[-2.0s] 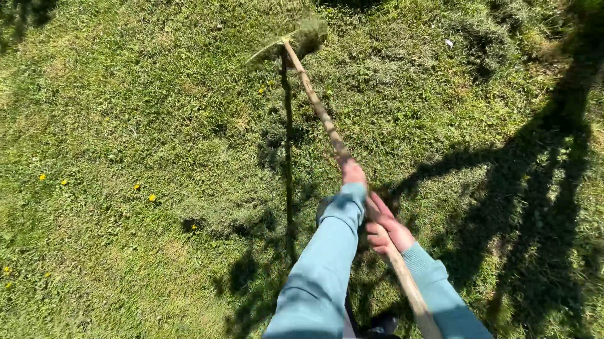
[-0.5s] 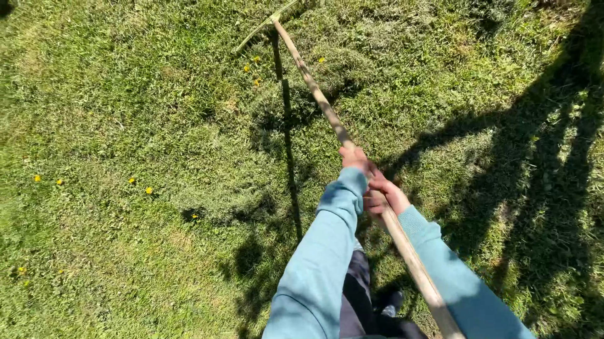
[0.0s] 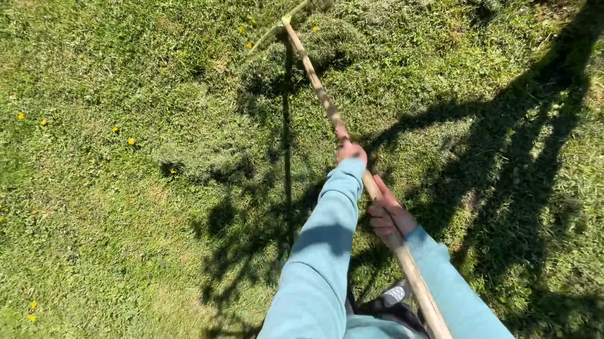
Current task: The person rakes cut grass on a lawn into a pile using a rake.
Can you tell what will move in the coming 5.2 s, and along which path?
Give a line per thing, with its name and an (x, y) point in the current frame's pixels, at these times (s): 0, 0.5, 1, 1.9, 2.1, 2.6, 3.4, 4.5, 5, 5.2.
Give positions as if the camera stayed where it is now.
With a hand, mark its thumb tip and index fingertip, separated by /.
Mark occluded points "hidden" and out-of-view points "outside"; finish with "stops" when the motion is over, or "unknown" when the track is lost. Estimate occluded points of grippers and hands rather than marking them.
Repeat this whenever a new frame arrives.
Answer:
wooden-handled rake with green head: (334, 117) (382, 209) (341, 181) (286, 117) (305, 148) (389, 216) (411, 92) outside (421, 99) (440, 162)
left hand: (362, 151)/(356, 157) (391, 231)/(392, 227) (370, 197)/(361, 193) (316, 145)/(294, 135) (342, 179)/(321, 165) (430, 241)/(411, 231) (447, 128)/(444, 137) (401, 19)/(389, 11) (437, 146)/(421, 125) (447, 201)/(451, 201)
right hand: (379, 200)/(377, 178) (455, 332)/(447, 293) (401, 290)/(396, 247) (324, 172)/(322, 154) (355, 214)/(352, 192) (466, 323)/(457, 289) (466, 189)/(458, 152) (419, 41)/(416, 27) (466, 198)/(455, 178) (490, 284)/(486, 254)

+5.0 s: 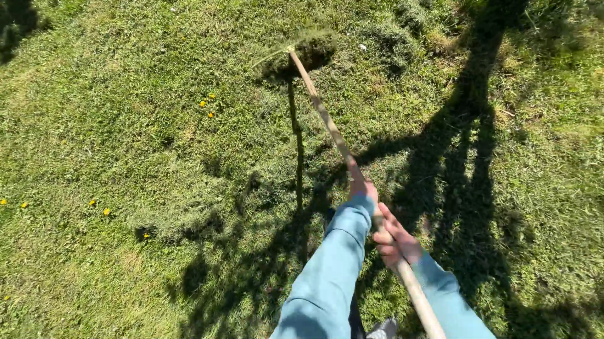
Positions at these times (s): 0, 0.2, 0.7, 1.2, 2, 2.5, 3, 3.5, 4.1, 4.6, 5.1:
wooden-handled rake with green head: (340, 143) (367, 193) (385, 170) (365, 50) outside (360, 16) (389, 134) (420, 243) (372, 169) (342, 143) (363, 190)
left hand: (366, 180)/(351, 164) (390, 228)/(396, 227) (414, 209)/(403, 206) (369, 86)/(383, 95) (377, 33)/(371, 31) (373, 40)/(368, 56) (403, 170)/(394, 168) (441, 281)/(436, 278) (395, 190)/(390, 193) (361, 162)/(361, 166) (367, 230)/(366, 217)
right hand: (386, 221)/(378, 206) (418, 300)/(415, 271) (432, 296)/(435, 255) (394, 124)/(390, 111) (378, 22)/(376, 14) (388, 76)/(386, 71) (440, 218)/(432, 203) outside (434, 255)/(427, 229) (375, 177)/(371, 164) (416, 265)/(408, 237)

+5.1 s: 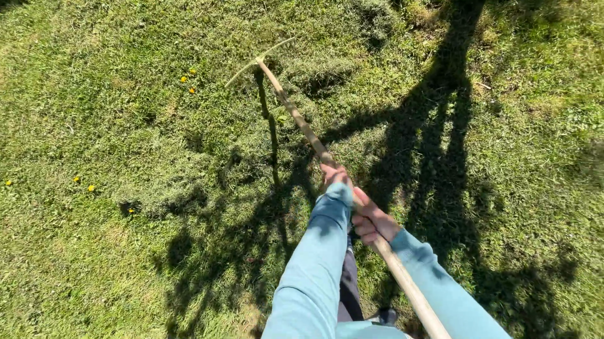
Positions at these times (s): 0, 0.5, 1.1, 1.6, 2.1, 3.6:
wooden-handled rake with green head: (319, 149) (366, 220) (380, 182) (353, 121) (379, 169) (428, 16)
left hand: (328, 191)/(327, 179) (379, 232)/(378, 236) (390, 204)/(382, 204) (361, 145)/(358, 145) (391, 194)/(377, 192) (436, 40)/(423, 53)
right hand: (358, 212)/(354, 188) (421, 336)/(414, 300) (414, 284)/(418, 242) (373, 163)/(377, 151) (402, 246)/(406, 227) (454, 65)/(454, 49)

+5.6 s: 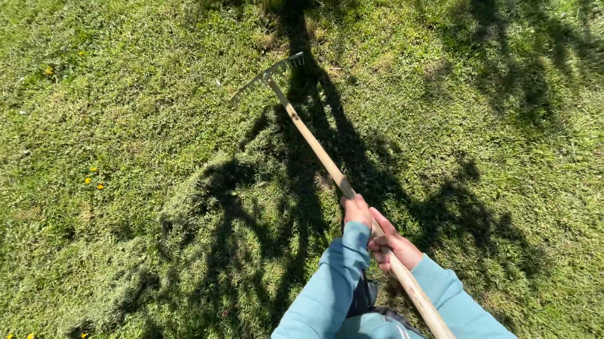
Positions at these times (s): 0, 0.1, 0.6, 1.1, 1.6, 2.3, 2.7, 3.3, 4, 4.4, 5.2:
wooden-handled rake with green head: (332, 169) (327, 159) (312, 123) (325, 120) (388, 167) (393, 172) (367, 174) (389, 100) outside outside outside
left hand: (363, 206)/(357, 200) (359, 191)/(349, 182) (335, 152)/(326, 158) (355, 143)/(345, 148) (413, 184)/(416, 187) (431, 184)/(421, 189) (402, 180)/(396, 186) (412, 132)/(413, 134) (502, 41)/(508, 45) (521, 14)/(525, 15) outside
right hand: (373, 241)/(370, 209) (361, 210)/(358, 189) (339, 146)/(334, 142) (365, 153)/(359, 144) (473, 216)/(453, 199) (505, 223)/(491, 218) (464, 212)/(437, 193) (459, 131)/(442, 122) (558, 28)/(549, 15) outside outside

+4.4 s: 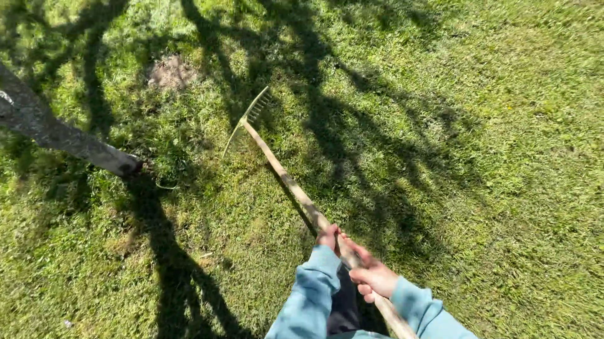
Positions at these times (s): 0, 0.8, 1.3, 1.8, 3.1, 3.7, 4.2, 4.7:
wooden-handled rake with green head: (306, 202) (305, 61) outside outside outside outside outside outside
left hand: (336, 226)/(339, 229) (334, 97)/(335, 99) (323, 30)/(324, 35) (305, 11)/(307, 15) outside outside outside outside
right hand: (351, 274)/(346, 239) (347, 94)/(342, 77) (340, 13)/(330, 7) outside outside outside outside outside

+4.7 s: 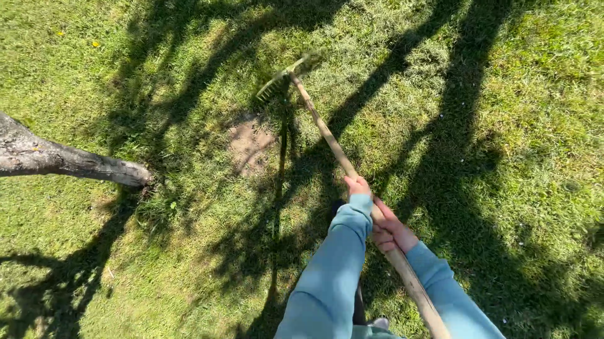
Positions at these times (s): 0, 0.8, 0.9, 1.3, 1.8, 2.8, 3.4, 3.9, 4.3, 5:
wooden-handled rake with green head: (340, 154) (402, 215) (394, 188) (372, 93) (366, 84) (380, 255) (421, 136) (427, 97) (422, 144) (391, 291)
left hand: (361, 176)/(349, 176) (417, 239)/(404, 235) (412, 216)/(395, 209) (389, 117)/(372, 111) (377, 99)/(373, 105) (390, 303)/(380, 288) (430, 170)/(410, 157) (423, 125)/(420, 125) (425, 178)/(406, 163) (390, 315)/(385, 308)
right hand: (377, 221)/(376, 197) (438, 330)/(440, 289) (427, 293)/(430, 255) (393, 151)/(396, 129) (378, 136)/(382, 124) outside/(392, 332) (419, 212)/(427, 191) (434, 139)/(441, 128) (420, 215)/(426, 199) outside

